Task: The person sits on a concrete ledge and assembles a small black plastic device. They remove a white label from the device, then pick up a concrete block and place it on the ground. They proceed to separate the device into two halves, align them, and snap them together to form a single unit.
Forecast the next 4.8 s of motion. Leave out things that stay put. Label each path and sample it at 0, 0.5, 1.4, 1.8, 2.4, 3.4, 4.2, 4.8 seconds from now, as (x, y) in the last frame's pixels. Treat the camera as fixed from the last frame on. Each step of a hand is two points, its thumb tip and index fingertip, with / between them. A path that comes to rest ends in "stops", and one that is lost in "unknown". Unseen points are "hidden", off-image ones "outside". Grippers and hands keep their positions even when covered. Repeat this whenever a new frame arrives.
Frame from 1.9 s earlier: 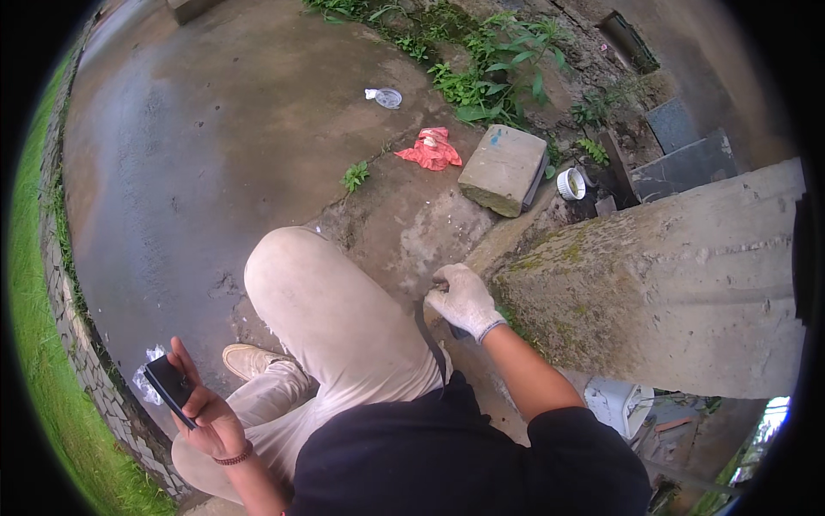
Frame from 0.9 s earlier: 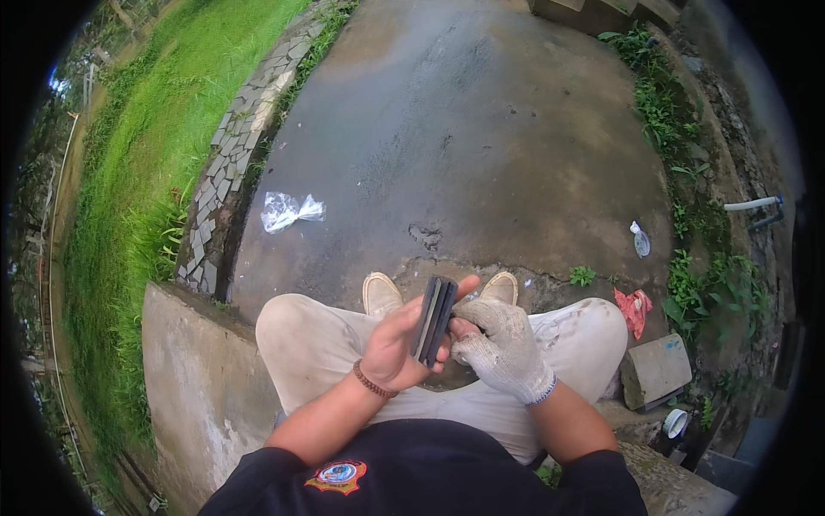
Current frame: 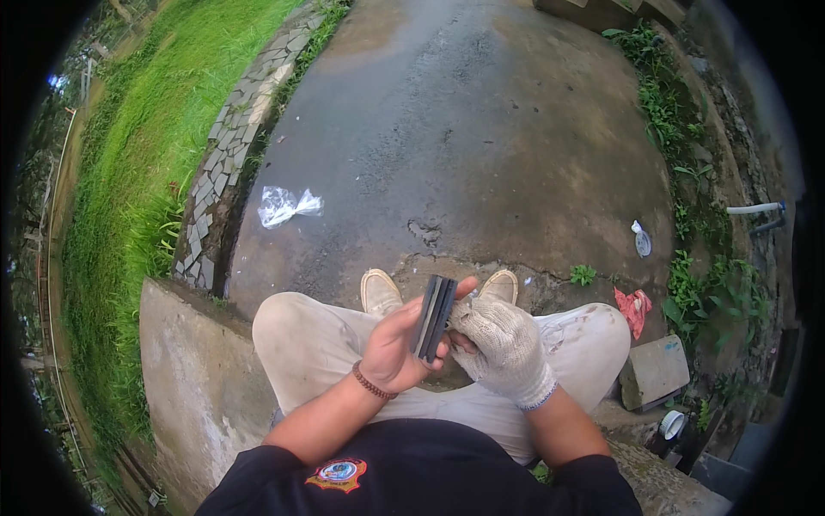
black plastic scraper head: (433, 319) (447, 323) (456, 315) (453, 314) (459, 328) (463, 328) (473, 333) (452, 320)
left hand: (412, 302)/(455, 284) (423, 306)/(472, 293) (435, 314)/(458, 287) (431, 308)/(458, 285) (453, 383)/(448, 278) (452, 371)/(445, 284) (279, 360)/(265, 328) (322, 412)/(312, 407)
right hand: (458, 342)/(451, 312) (461, 337)/(452, 320) (471, 325)/(464, 301) (435, 369)/(483, 269) (447, 374)/(481, 281) (440, 370)/(488, 289) (477, 353)/(481, 312) (454, 346)/(461, 300)

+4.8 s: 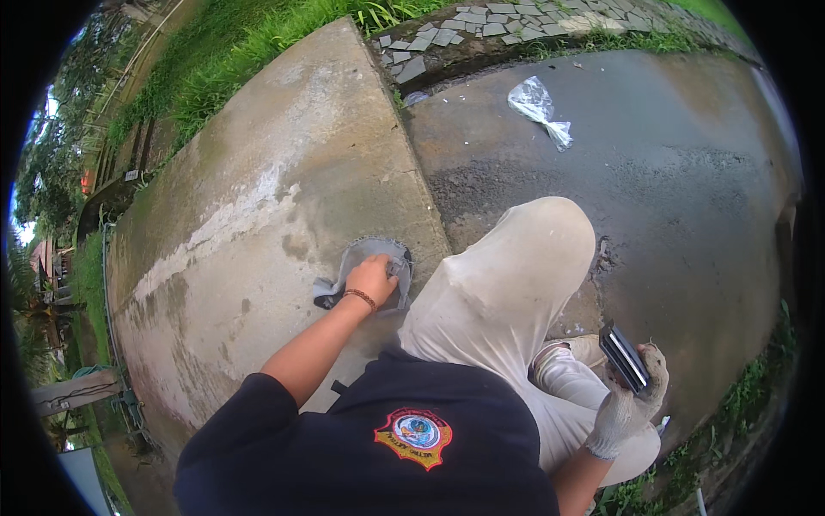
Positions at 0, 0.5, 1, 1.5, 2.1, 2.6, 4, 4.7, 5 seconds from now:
black plastic scraper head: (625, 359) (612, 377) (632, 405) (622, 408) (615, 339) (605, 333) (596, 365) (593, 362) (588, 363)
slotted metal blade: hidden (413, 218) (583, 376) (579, 401) (580, 368) (627, 394) (624, 381) (617, 391) (612, 391)
left hand: (392, 277)/(386, 263) (406, 221)/(421, 167) (601, 363)/(599, 385) (627, 369)/(600, 407) (611, 340)/(611, 359) (600, 339)/(601, 339) (586, 375)/(597, 364) (587, 367)/(588, 369) (579, 371)/(586, 368)
right hand: (605, 374)/(643, 355) (607, 388)/(636, 377) (638, 422)/(651, 389) (641, 410)/(648, 387) (609, 373)/(604, 362) (634, 385)/(641, 381) (610, 392)/(635, 376) (580, 414)/(648, 375) (573, 416)/(642, 374)

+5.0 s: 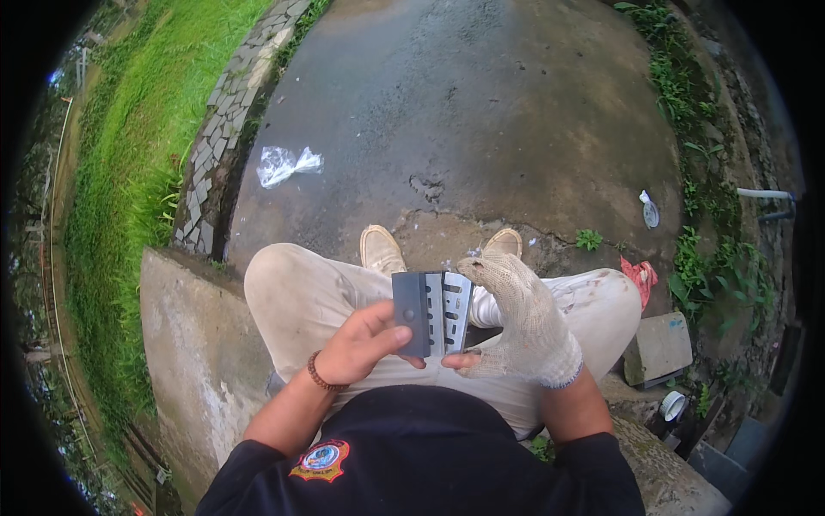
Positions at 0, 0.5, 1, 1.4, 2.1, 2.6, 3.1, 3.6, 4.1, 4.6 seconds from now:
slotted metal blade: (455, 312) (451, 308) (444, 314) (445, 312) (444, 329) (445, 320) (444, 315) hidden hidden hidden
left hand: (405, 331)/(429, 314) (414, 310)/(434, 283) (408, 311)/(431, 286) (406, 312)/(425, 284) (407, 339)/(404, 276) (408, 323)/(418, 283) (408, 315)/(422, 285) (399, 269)/(435, 284) (399, 272)/(450, 281) (409, 287)/(452, 281)
right hand: (449, 363)/(465, 267) (441, 357)/(462, 266) (435, 366)/(451, 270) (434, 363)/(451, 266) (435, 360)/(442, 287) (436, 359)/(449, 273) (434, 353)/(448, 271) (432, 350)/(437, 266) (435, 327)/(439, 304) (429, 327)/(427, 325)

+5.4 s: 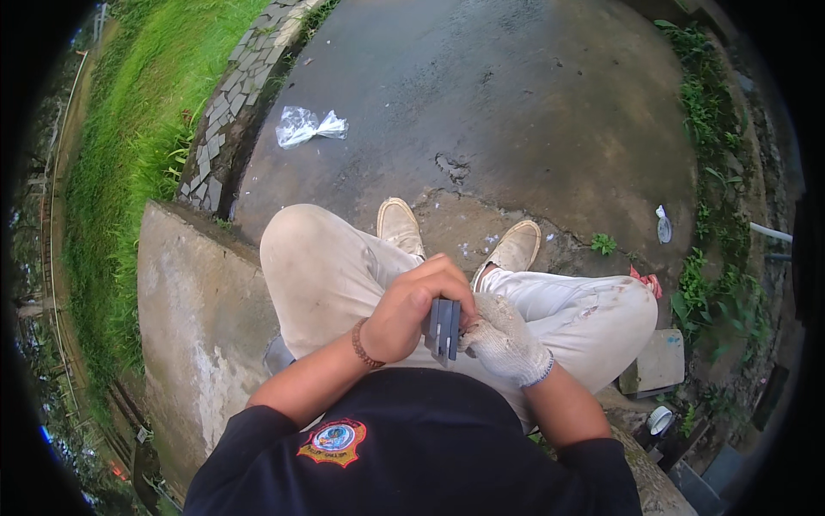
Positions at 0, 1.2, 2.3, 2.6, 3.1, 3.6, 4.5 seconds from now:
black plastic scraper head: (443, 328) (437, 321) (430, 324) (431, 336) (433, 345) (434, 354) (422, 344)
left hand: (424, 294)/(466, 312) (418, 278)/(438, 295) (424, 251)/(446, 295) (439, 260)/(454, 304) (446, 274)/(454, 316) (445, 286)/(444, 320) (446, 277)/(445, 319)
right hand: (453, 318)/(450, 333) (443, 349)/(462, 347) (454, 341)/(463, 321) (451, 349)/(462, 337) (444, 359)/(449, 346) (430, 351)/(431, 355) (433, 357)/(450, 350)

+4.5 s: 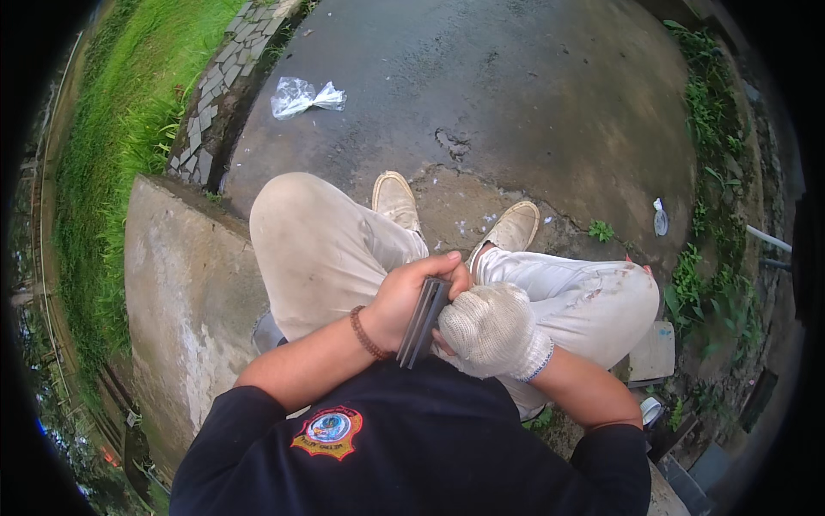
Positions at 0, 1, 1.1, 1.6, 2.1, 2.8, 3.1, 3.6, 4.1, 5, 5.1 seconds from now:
black plastic scraper head: (423, 322) (472, 264) (466, 269) (457, 275) (457, 282) (457, 279) (445, 302) (432, 346) (433, 352) (478, 307) (477, 306)
left hand: (450, 253)/(449, 297) (465, 332)/(473, 211) (462, 337)/(477, 213) (452, 330)/(476, 226) (449, 337)/(477, 232) (453, 337)/(473, 226) (436, 341)/(463, 255) (426, 357)/(460, 311) (422, 380)/(458, 317) (480, 363)/(497, 251) (479, 362)/(493, 251)
right hand: (434, 337)/(451, 330) (482, 252)/(446, 243) (477, 258)/(445, 251) (470, 268)/(445, 267) (468, 273)/(447, 288) (465, 279)/(446, 275) (451, 328)/(470, 307) (447, 366)/(462, 359) (439, 375)/(454, 369) (461, 366)/(493, 253) (460, 367)/(494, 255)

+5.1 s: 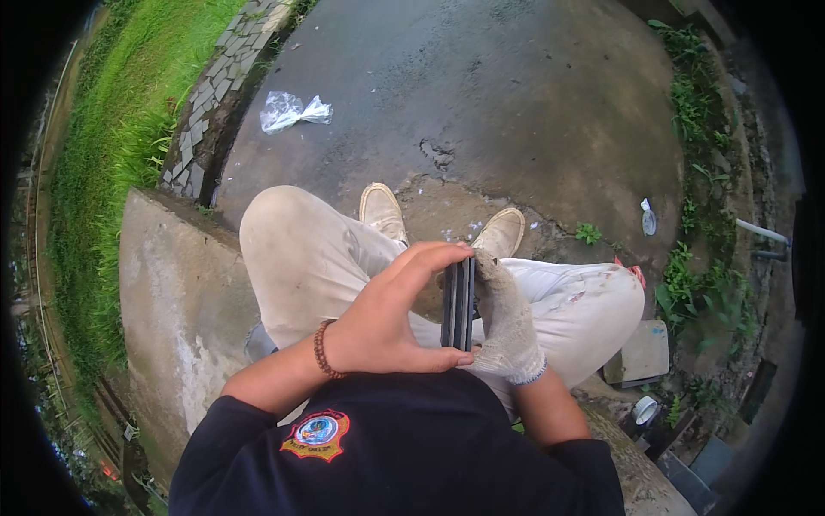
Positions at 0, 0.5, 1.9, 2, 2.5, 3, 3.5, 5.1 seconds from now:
black plastic scraper head: (458, 304) (458, 297) (460, 296) (460, 296) (462, 296) (483, 315) (483, 307) (342, 164)
left hand: (460, 358)/(469, 249) (461, 353)/(472, 244) (470, 350)/(477, 244) (468, 348)/(476, 245) (472, 352)/(474, 238) (458, 280)/(476, 258) (467, 268)/(471, 266) (344, 183)/(334, 152)
right hand: (444, 365)/(475, 255) (449, 357)/(471, 248) (449, 348)/(468, 244) (449, 349)/(468, 245) (446, 354)/(468, 245) (531, 350)/(448, 278) (533, 342)/(443, 281) (616, 353)/(610, 356)

